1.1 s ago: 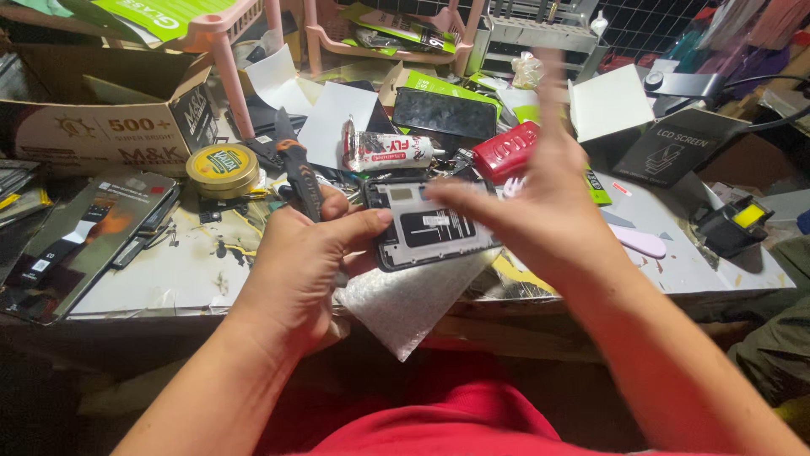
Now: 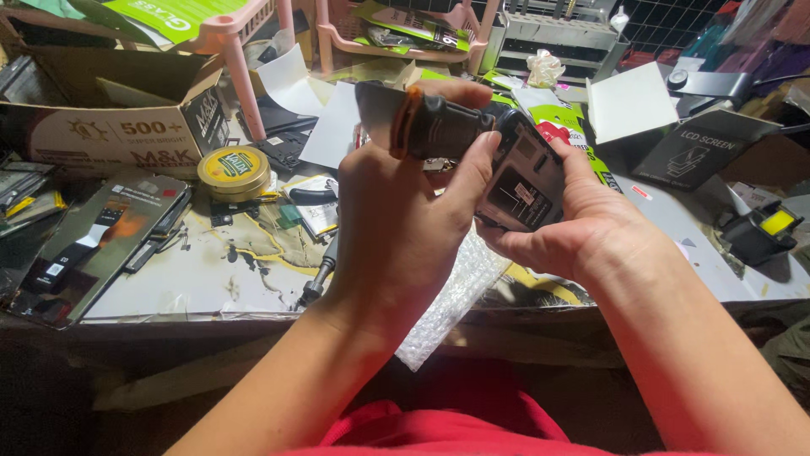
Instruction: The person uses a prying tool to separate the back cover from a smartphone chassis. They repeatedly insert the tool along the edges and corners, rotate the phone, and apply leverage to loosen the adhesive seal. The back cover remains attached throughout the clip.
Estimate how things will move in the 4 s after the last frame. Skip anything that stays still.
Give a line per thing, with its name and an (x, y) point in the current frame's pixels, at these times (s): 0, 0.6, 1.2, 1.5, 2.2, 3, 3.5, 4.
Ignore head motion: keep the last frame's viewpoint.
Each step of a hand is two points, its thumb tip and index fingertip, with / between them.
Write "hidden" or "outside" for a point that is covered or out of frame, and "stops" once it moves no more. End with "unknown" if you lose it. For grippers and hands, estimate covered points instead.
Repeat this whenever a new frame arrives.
black and orange prying tool: (437, 127) (439, 146) (368, 107) (355, 104) (358, 72) (372, 92) (347, 145) (402, 186)
dark smartphone chassis: (521, 175) (502, 185) (482, 181) (478, 192) (471, 191) (539, 193) (529, 197) (516, 210)
left hand: (494, 137)/(483, 96) (460, 149)/(444, 130) (433, 127)/(423, 115) (420, 125)/(422, 126) (427, 94)/(434, 93) (433, 139)/(423, 119) (408, 190)/(402, 171) (410, 221)/(417, 186)
right hand: (555, 133)/(520, 154) (504, 136)/(498, 161) (480, 215)/(510, 185) (484, 182)/(506, 181) (510, 146)/(467, 174) (533, 116)/(496, 148) (505, 141)/(483, 158) (517, 275)/(468, 165)

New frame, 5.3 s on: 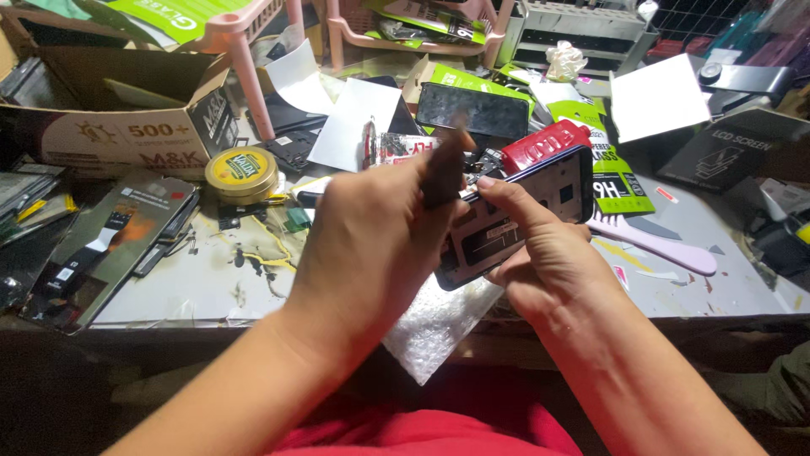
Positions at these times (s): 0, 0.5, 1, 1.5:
black and orange prying tool: (445, 171) (483, 192) (451, 128) (425, 98)
dark smartphone chassis: (519, 215) (525, 210) (531, 205) (536, 167)
left hand: (463, 205)/(447, 190) (469, 211)/(476, 173) (488, 167)/(488, 148) (505, 121)/(501, 93)
right hand: (487, 185)/(499, 182) (505, 176)/(504, 178) (520, 168)/(497, 169) (587, 135)/(538, 116)

